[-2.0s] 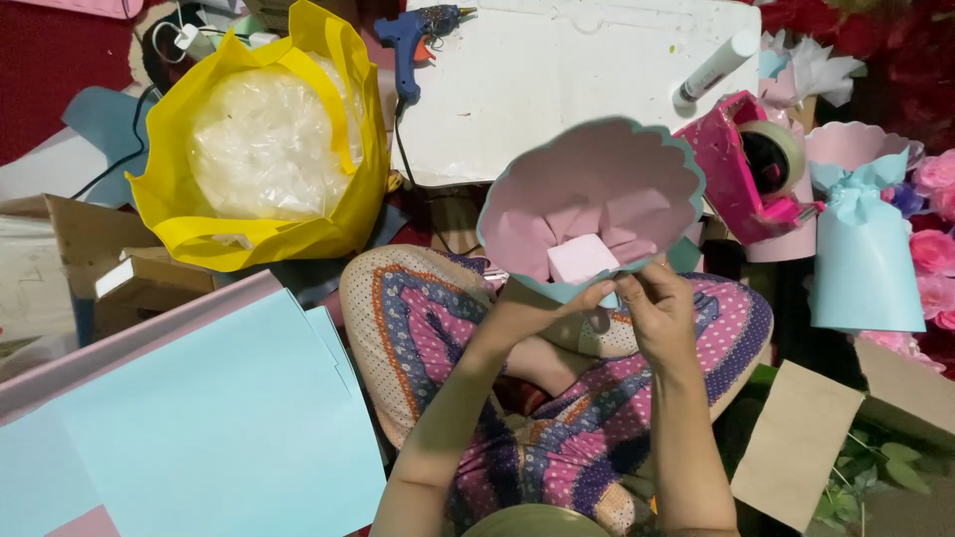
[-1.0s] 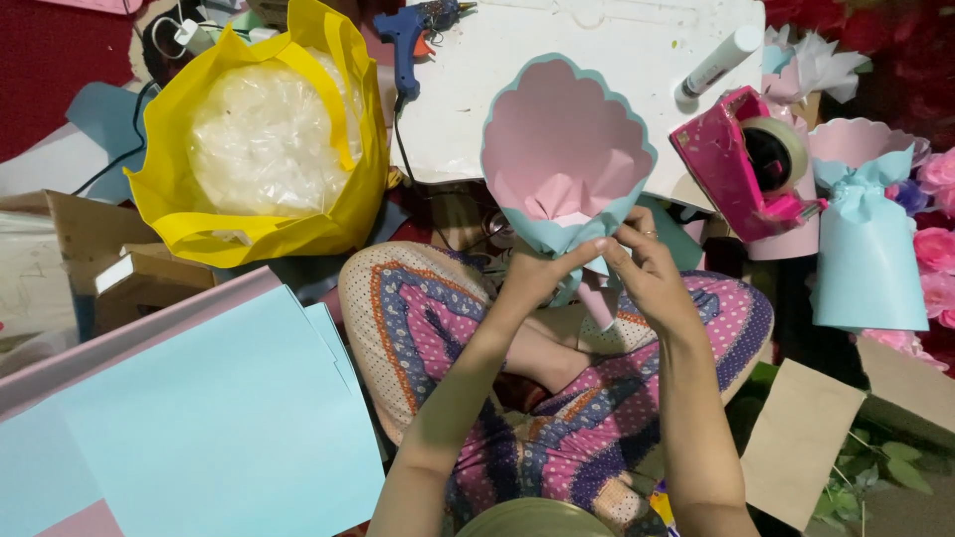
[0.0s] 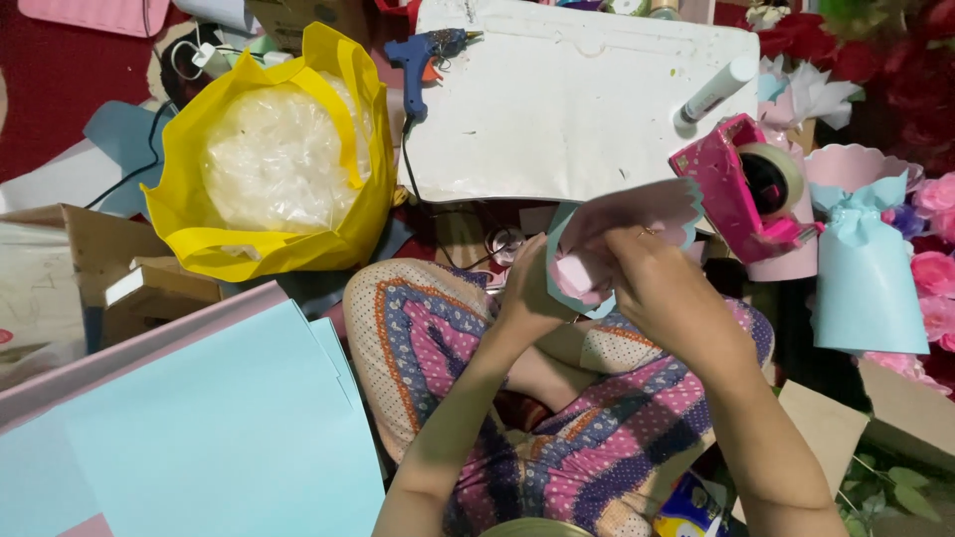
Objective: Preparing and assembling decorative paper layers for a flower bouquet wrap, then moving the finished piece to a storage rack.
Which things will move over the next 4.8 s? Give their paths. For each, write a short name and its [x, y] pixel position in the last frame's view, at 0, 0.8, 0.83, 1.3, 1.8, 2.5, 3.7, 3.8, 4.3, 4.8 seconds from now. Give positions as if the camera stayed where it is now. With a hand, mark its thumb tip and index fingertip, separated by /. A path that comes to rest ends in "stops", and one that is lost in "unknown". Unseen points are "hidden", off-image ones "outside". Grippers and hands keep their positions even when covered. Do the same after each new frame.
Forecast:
blue and pink scalloped paper bouquet wrap: [609, 242] [629, 239] [629, 239] [619, 251] [608, 264] [572, 237] [563, 213] [561, 213] [557, 205] [569, 231]
left hand: [598, 303]/[577, 250] [609, 337]/[605, 271] [608, 338]/[605, 272] [592, 348]/[599, 295] [585, 350]/[585, 295] [593, 317]/[580, 275] [598, 305]/[583, 269] [597, 303]/[581, 272] [564, 270]/[547, 252] [565, 267]/[546, 227]
right hand: [618, 266]/[602, 264] [608, 301]/[584, 272] [606, 297]/[582, 272] [594, 286]/[569, 285] [590, 287]/[570, 301] [626, 267]/[595, 251] [593, 276]/[600, 262] [593, 272]/[599, 262] [601, 267]/[597, 228] [587, 259]/[577, 271]

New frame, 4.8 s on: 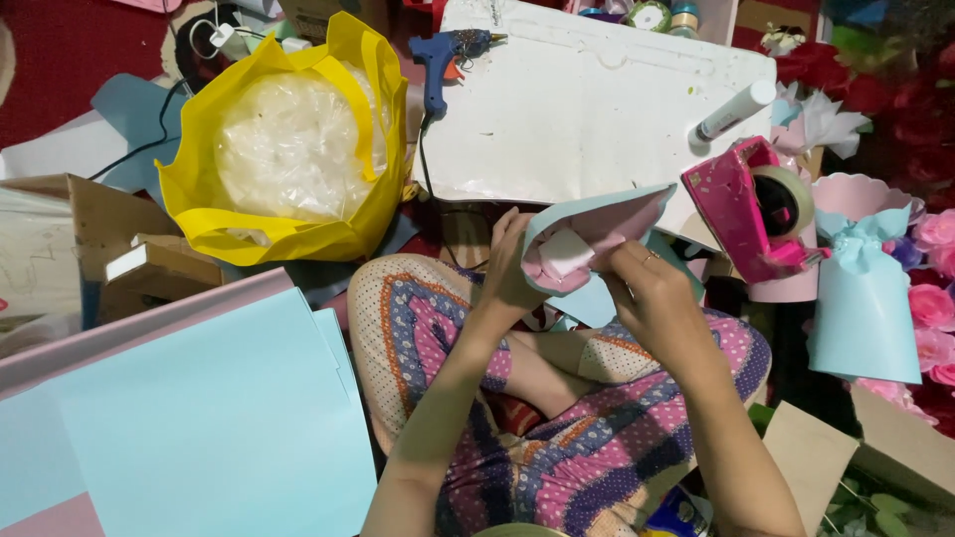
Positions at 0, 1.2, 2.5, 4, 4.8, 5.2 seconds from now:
blue and pink scalloped paper bouquet wrap: [585, 239] [597, 260] [532, 217] [579, 213] [585, 226] [579, 225]
left hand: [577, 275]/[561, 234] [577, 293]/[568, 237] [590, 276]/[556, 235] [638, 297]/[615, 271] [632, 294]/[611, 288] [607, 297]/[583, 272]
right hand: [602, 268]/[592, 280] [600, 323]/[614, 341] [598, 254]/[597, 252] [620, 265]/[633, 259] [613, 271]/[618, 276] [658, 260]/[653, 248]

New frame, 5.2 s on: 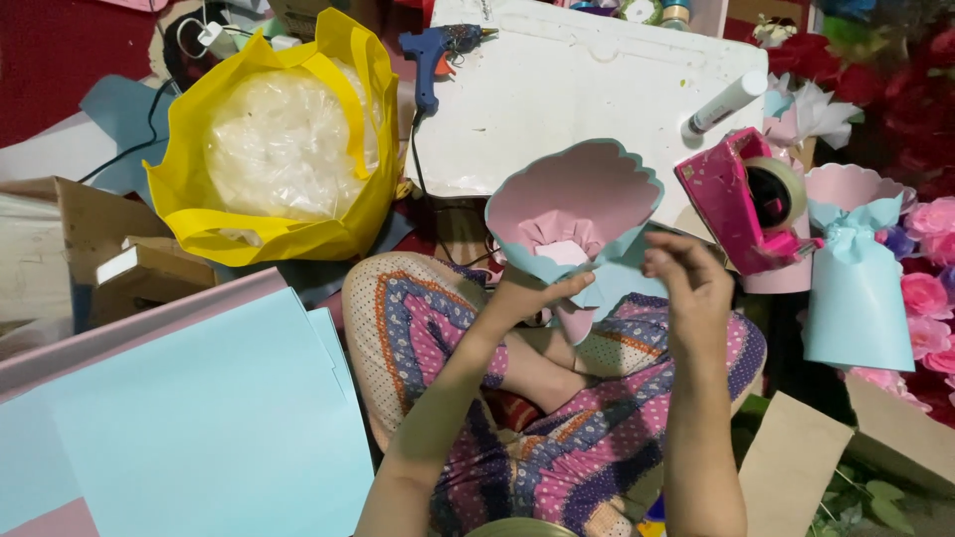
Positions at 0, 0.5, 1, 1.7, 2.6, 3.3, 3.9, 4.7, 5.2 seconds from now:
blue and pink scalloped paper bouquet wrap: [573, 218] [586, 242] [560, 254] [523, 262] [512, 258] [533, 256] [558, 261] [472, 204] [465, 193]
left hand: [601, 289]/[578, 265] [611, 317]/[591, 292] [559, 308]/[550, 304] [538, 319]/[526, 299] [531, 336]/[527, 298] [542, 334]/[538, 291] [557, 338]/[553, 290] [543, 246]/[509, 233] [524, 207]/[500, 196]
right hand: [651, 251]/[647, 239] [643, 236]/[644, 196] [560, 283]/[545, 283] [506, 287]/[494, 282] [514, 289]/[498, 297] [523, 288]/[517, 289] [540, 286]/[526, 279] [685, 254]/[662, 233] [590, 272]/[610, 241]

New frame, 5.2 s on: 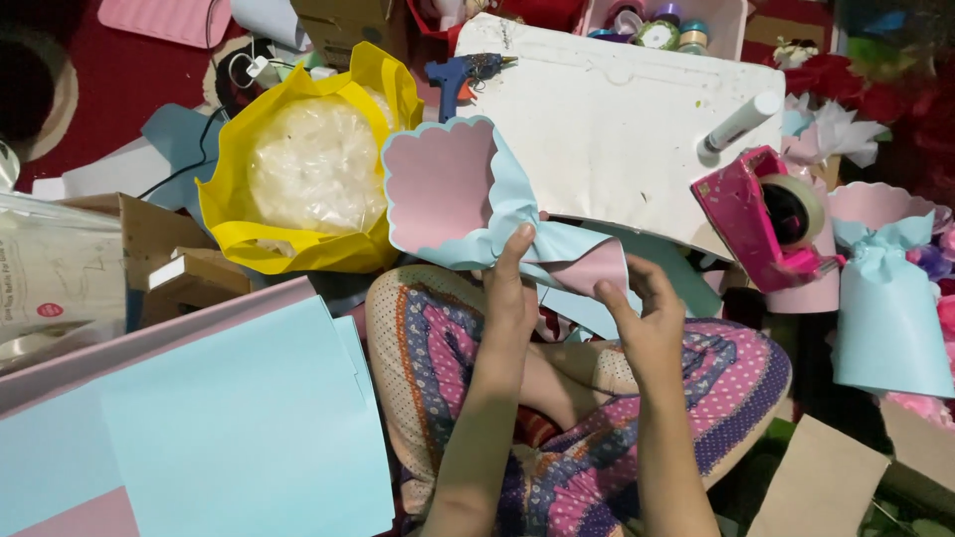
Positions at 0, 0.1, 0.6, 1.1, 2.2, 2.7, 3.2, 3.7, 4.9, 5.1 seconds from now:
blue and pink scalloped paper bouquet wrap: [480, 209] [479, 211] [517, 216] [544, 262] [538, 227] [576, 248] [583, 249] [521, 257] [513, 254] [504, 260]
left hand: [535, 222]/[515, 213] [530, 222]/[518, 210] [587, 272]/[556, 245] [621, 287]/[597, 247] [594, 274]/[567, 261] [603, 301]/[583, 287] [603, 324]/[589, 281] [560, 304]/[543, 263] [555, 298]/[550, 279] [542, 288]/[549, 275]
right hand: [600, 285]/[621, 257] [606, 278]/[607, 288] [634, 281]/[630, 261] [610, 277]/[613, 276] [643, 241]/[659, 207] [575, 286]/[568, 283] [593, 281]/[573, 272] [517, 289]/[491, 282] [824, 273]/[793, 251] [860, 300]/[875, 278]

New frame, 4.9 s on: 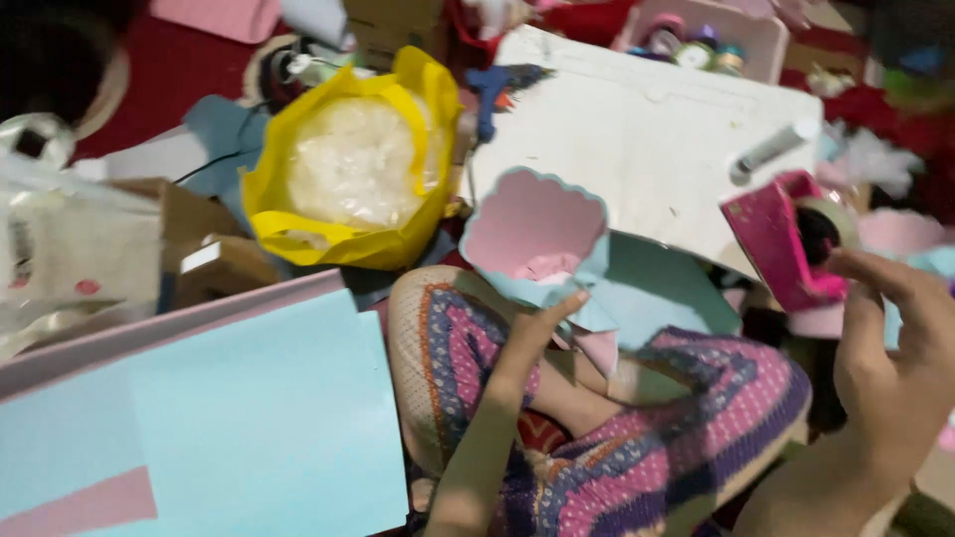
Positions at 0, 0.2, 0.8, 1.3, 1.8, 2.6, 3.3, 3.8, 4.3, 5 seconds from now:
blue and pink scalloped paper bouquet wrap: [543, 251] [533, 256] [512, 249] [533, 164] [569, 110] [562, 109] [566, 105] [538, 173] [580, 208] [581, 214]
pink tape dispenser with tape roll: [789, 242] [789, 242] [714, 174] [631, 154] stops
left hand: [584, 296]/[578, 277] [570, 286]/[576, 273] [567, 274]/[541, 253] [587, 191]/[575, 163] [620, 133]/[600, 125] [617, 130]/[607, 130] [621, 132]/[608, 129] [559, 205]/[580, 190] [609, 275]/[610, 245] [613, 308]/[598, 274]
right hand: [865, 282]/[835, 259] [894, 313]/[910, 292] [715, 240]/[772, 216] [670, 170]/[690, 154] [653, 173]/[665, 142] [688, 202]/[702, 156] [674, 215]/[686, 207] [699, 205]/[689, 200] [643, 279]/[636, 268] [623, 280]/[630, 279]

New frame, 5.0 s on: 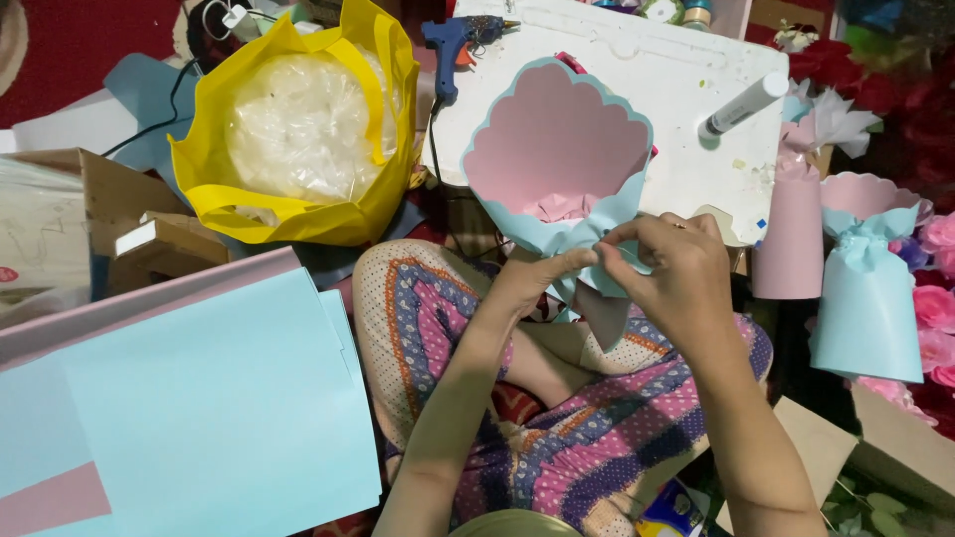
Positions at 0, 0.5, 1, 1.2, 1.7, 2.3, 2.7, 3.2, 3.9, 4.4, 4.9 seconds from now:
blue and pink scalloped paper bouquet wrap: [560, 182] [537, 187] [557, 197] [559, 192] [557, 228] [567, 256] [610, 272] [625, 245] [671, 169] [650, 173] [658, 178]
left hand: [592, 279]/[577, 245] [595, 258]/[582, 226] [603, 275]/[591, 262] [608, 277]/[597, 264] [579, 319]/[581, 287] [560, 344]/[566, 324] [584, 362]/[576, 344] [567, 332]/[591, 286] [580, 235]/[569, 187] [554, 245]/[552, 190] [595, 266]/[567, 225]
right hand: [603, 249]/[610, 248] [615, 294]/[620, 250] [618, 282]/[618, 264] [619, 267]/[615, 269] [609, 278]/[630, 282] [623, 300]/[628, 300] [646, 299]/[655, 289] [643, 280]/[652, 268] [620, 244]/[635, 224] [604, 243]/[621, 247] [602, 244]/[621, 247]

